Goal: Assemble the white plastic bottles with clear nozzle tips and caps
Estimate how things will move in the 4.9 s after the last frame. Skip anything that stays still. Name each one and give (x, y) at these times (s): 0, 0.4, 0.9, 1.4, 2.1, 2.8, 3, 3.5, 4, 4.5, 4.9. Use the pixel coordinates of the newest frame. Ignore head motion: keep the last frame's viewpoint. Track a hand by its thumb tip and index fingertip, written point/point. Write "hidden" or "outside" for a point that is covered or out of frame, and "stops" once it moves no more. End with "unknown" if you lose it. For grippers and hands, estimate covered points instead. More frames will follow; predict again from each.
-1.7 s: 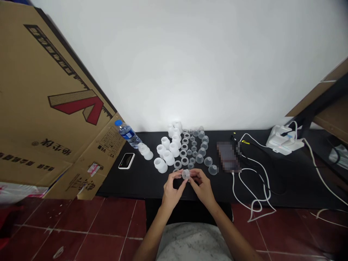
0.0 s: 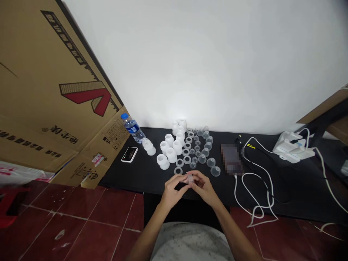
white plastic bottle: (163, 162) (163, 162) (163, 162) (163, 162) (163, 162) (163, 162) (163, 162) (165, 170) (182, 168) (179, 169) (178, 169)
translucent screw collar ring: (190, 178) (189, 176) (188, 175) (187, 175) (193, 174) (193, 174) (192, 176) (193, 177) (193, 173) stops
clear nozzle tip: (190, 178) (190, 175) (188, 174) (187, 174) (193, 174) (194, 173) (192, 175) (194, 177) (197, 175) stops
translucent screw collar ring: (178, 171) (178, 171) (178, 171) (178, 171) (179, 171) (186, 172) (189, 172) (189, 172) (189, 172) (189, 172) hidden
left hand: (189, 184)/(188, 177) (185, 181)/(188, 173) (183, 179)/(187, 174) (183, 179)/(186, 174) (179, 175)/(179, 170) (180, 178)/(182, 172) (167, 170)/(156, 164) (172, 175)/(166, 167) (185, 176)/(183, 167) (173, 173)/(171, 165) (172, 171)/(170, 162)
right hand: (189, 183)/(187, 174) (190, 180)/(188, 171) (189, 180)/(189, 172) (189, 179)/(188, 172) (195, 179)/(194, 170) (194, 178)/(192, 169) (193, 178)/(193, 170) (193, 178)/(193, 175) (197, 176)/(197, 178) (202, 173)/(201, 174) (200, 175)/(200, 174)

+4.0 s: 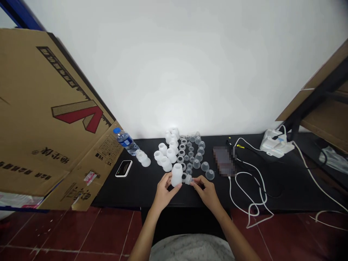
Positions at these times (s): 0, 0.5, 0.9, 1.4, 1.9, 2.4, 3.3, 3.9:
left hand: (180, 183)/(178, 174) (168, 181)/(166, 174) (168, 180)/(165, 171) (169, 182)/(167, 172) (169, 181)/(167, 173) (169, 182)/(167, 174) stops

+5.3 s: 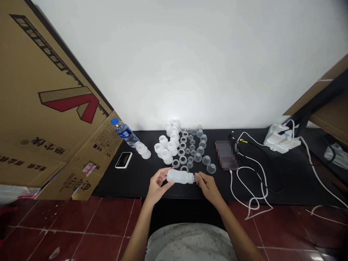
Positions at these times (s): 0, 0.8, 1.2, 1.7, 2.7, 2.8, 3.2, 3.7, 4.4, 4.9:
right hand: (196, 174)/(198, 185) (198, 172)/(199, 186) (194, 177)/(193, 178) (194, 176)/(195, 184) (191, 179)/(190, 177) (191, 180)/(191, 173) (191, 182)/(190, 173) (192, 182)/(193, 168) (189, 183)/(189, 174) (194, 176)/(193, 174)

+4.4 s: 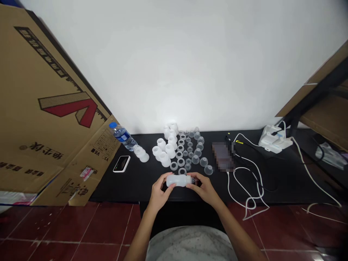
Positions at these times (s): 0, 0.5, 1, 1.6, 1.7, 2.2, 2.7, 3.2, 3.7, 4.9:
clear dome cap: (208, 170) (208, 170) (208, 170) (208, 170) (208, 170) (209, 170) (206, 172) (203, 172) (200, 174) (191, 175)
right hand: (187, 185)/(187, 175) (192, 178)/(190, 176) (188, 184)/(187, 174) (189, 182)/(189, 171) (189, 182)/(189, 171) (211, 172)/(210, 170) (206, 171)/(208, 167) (201, 172)/(203, 167) (199, 172)/(201, 170) (196, 174)/(196, 173)

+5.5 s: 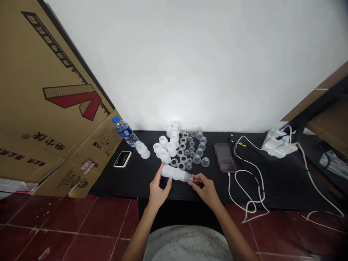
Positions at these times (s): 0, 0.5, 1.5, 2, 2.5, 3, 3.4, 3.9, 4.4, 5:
white plastic bottle: (172, 173) (172, 174) (175, 176) (181, 187) (185, 188) (186, 185) (167, 176) (175, 187) (176, 192) (170, 184)
translucent screw collar ring: (183, 176) (182, 179) (187, 177) (191, 180) (191, 176) (186, 181) (165, 173) (171, 173) (174, 175) (166, 169)
clear nozzle tip: (188, 178) (186, 182) (192, 178) (195, 176) (193, 171) (187, 179) (164, 170) (169, 168) (173, 168) (164, 162)
clear dome cap: (188, 178) (187, 182) (192, 178) (195, 176) (193, 171) (186, 179) (164, 170) (169, 168) (173, 168) (164, 162)
left hand: (170, 178)/(163, 164) (168, 179)/(165, 165) (172, 179)/(168, 168) (182, 193)/(179, 183) (188, 194)/(184, 174) (189, 190)/(187, 179) (171, 180)/(163, 169) (178, 192)/(168, 170) (175, 197)/(169, 169) (170, 189)/(164, 168)
right hand: (190, 183)/(192, 178) (188, 186)/(191, 185) (194, 178)/(198, 182) (201, 172)/(198, 175) (198, 177)/(195, 170) (193, 181)/(189, 180) (191, 181)/(188, 182) stops

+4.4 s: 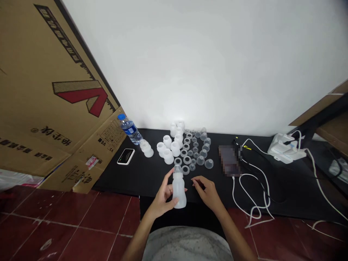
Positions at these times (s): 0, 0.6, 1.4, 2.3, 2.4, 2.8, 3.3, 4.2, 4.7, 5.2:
white plastic bottle: (179, 193) (173, 184) (149, 160) stops
translucent screw collar ring: (178, 175) (170, 169) (146, 156) stops
clear nozzle tip: (178, 169) (168, 162) (144, 153) stops
clear dome cap: (178, 169) (168, 162) (144, 153) stops
translucent screw collar ring: (185, 170) (185, 170) (185, 170) (185, 168) (185, 168) (184, 168) (184, 164) (188, 167) (191, 173) (192, 174)
clear nozzle tip: (192, 167) (192, 167) (192, 167) (193, 167) (192, 166) (200, 165) (198, 165) (190, 167) (192, 171) (192, 172)
left hand: (179, 198)/(172, 169) (174, 190)/(167, 168) (157, 165)/(141, 156) (183, 173)/(186, 170) (183, 172)/(186, 170) (182, 173)/(186, 169) (186, 167)/(186, 168) (190, 172)/(187, 165) (192, 177)/(192, 169) (192, 178)/(191, 169)
right hand: (194, 181)/(191, 182) (194, 180)/(191, 182) (195, 181)/(192, 181) (193, 167)/(191, 165) (193, 167)/(191, 166) (203, 164)/(201, 164) (198, 166)/(197, 164) (190, 175)/(190, 164) (190, 179)/(189, 169) (190, 184)/(189, 164)

